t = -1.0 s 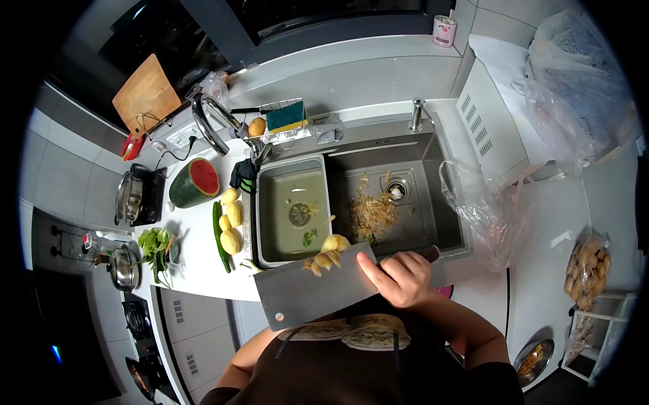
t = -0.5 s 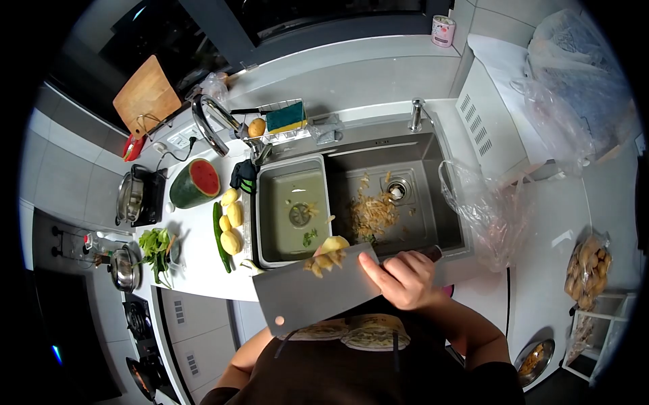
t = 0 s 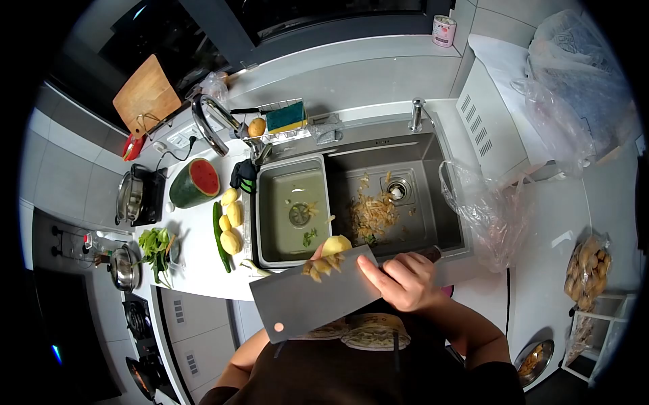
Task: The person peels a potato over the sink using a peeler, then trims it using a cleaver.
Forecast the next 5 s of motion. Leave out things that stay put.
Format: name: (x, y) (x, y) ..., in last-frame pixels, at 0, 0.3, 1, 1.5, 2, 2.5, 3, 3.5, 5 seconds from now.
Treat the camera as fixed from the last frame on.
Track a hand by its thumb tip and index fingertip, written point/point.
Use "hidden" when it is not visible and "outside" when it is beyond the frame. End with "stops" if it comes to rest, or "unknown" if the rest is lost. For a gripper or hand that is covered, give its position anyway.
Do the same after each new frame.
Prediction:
steel cleaver: (321, 292) (326, 285) (325, 295) (323, 303) (370, 214) (330, 217) (292, 236) (341, 245) (286, 197)
peeled potato: (336, 246) (334, 244) (331, 252) (330, 257) (313, 261) (237, 247) (259, 235) (329, 209) (194, 252)
left hand: (324, 271)/(337, 259) (324, 271)/(337, 259) (316, 254)/(332, 240) (299, 267)/(337, 246) (299, 269)/(319, 245) (245, 246)/(230, 244) (257, 240)/(263, 226) (324, 209)/(340, 202) (189, 250)/(198, 246)
right hand: (377, 269)/(361, 259) (380, 264)/(365, 254) (379, 270)/(365, 260) (377, 277)/(363, 268) (400, 241)/(399, 226) (344, 241)/(350, 227) (300, 259)/(291, 241) (349, 275)/(347, 257) (291, 217)/(296, 213)

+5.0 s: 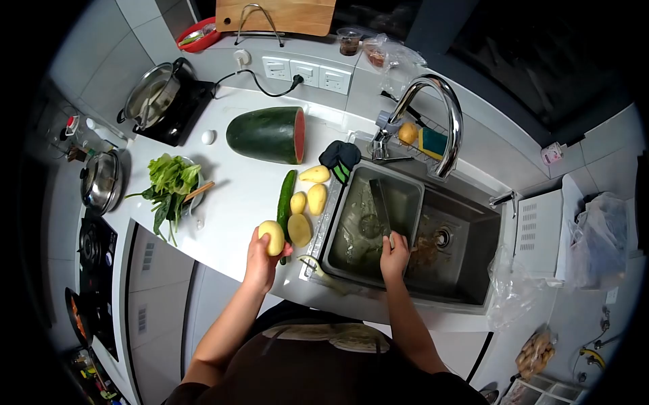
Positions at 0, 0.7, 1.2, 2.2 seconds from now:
steel cleaver: (381, 210) (334, 260) stops
peeled potato: (271, 237) (290, 241) (291, 251) (334, 270)
gray rectangular basin: (372, 225) (372, 225) (372, 225) (425, 238)
left hand: (266, 233)/(275, 228) (287, 236)/(295, 234) (288, 247)/(297, 242) (328, 268)/(336, 262)
right hand: (388, 237)/(393, 234) (343, 286)/(342, 277) (418, 243)/(407, 247) (451, 269)/(452, 249)

